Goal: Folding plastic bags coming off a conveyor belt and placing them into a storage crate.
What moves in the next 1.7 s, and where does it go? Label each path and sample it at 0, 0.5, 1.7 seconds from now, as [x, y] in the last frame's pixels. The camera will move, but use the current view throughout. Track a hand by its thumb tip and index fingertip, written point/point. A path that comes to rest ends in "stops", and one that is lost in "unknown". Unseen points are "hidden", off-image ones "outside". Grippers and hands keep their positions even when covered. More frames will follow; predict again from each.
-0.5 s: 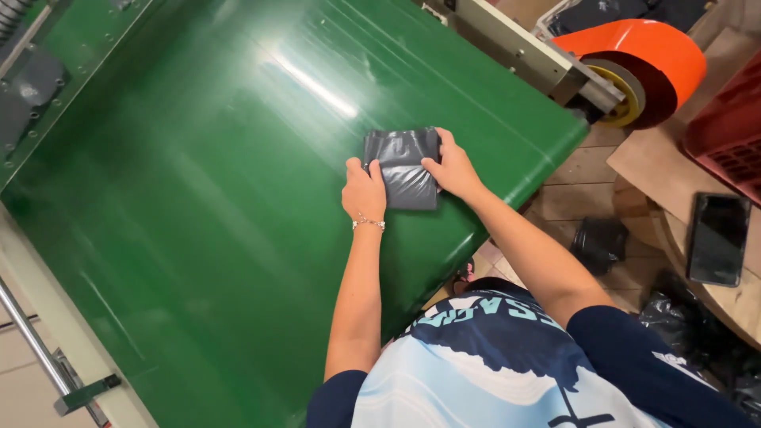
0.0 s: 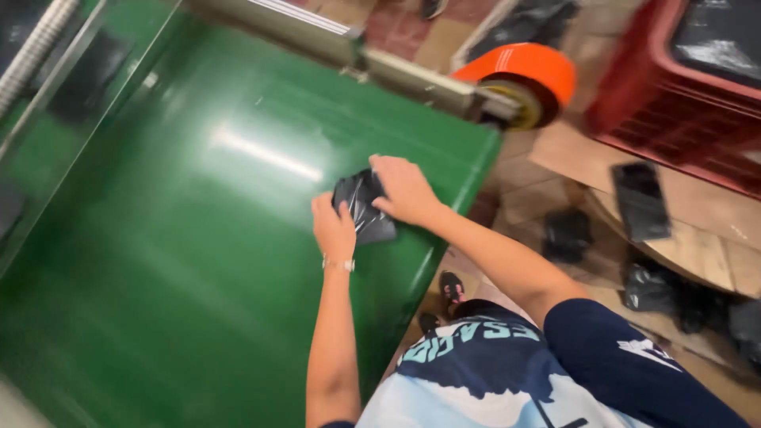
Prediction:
folded black plastic bag: [363, 206] [494, 249] outside
left hand: [347, 201]/[337, 196] [452, 273]/[442, 256] [595, 249]/[590, 240]
right hand: [377, 196]/[377, 154] [524, 230]/[521, 221] outside

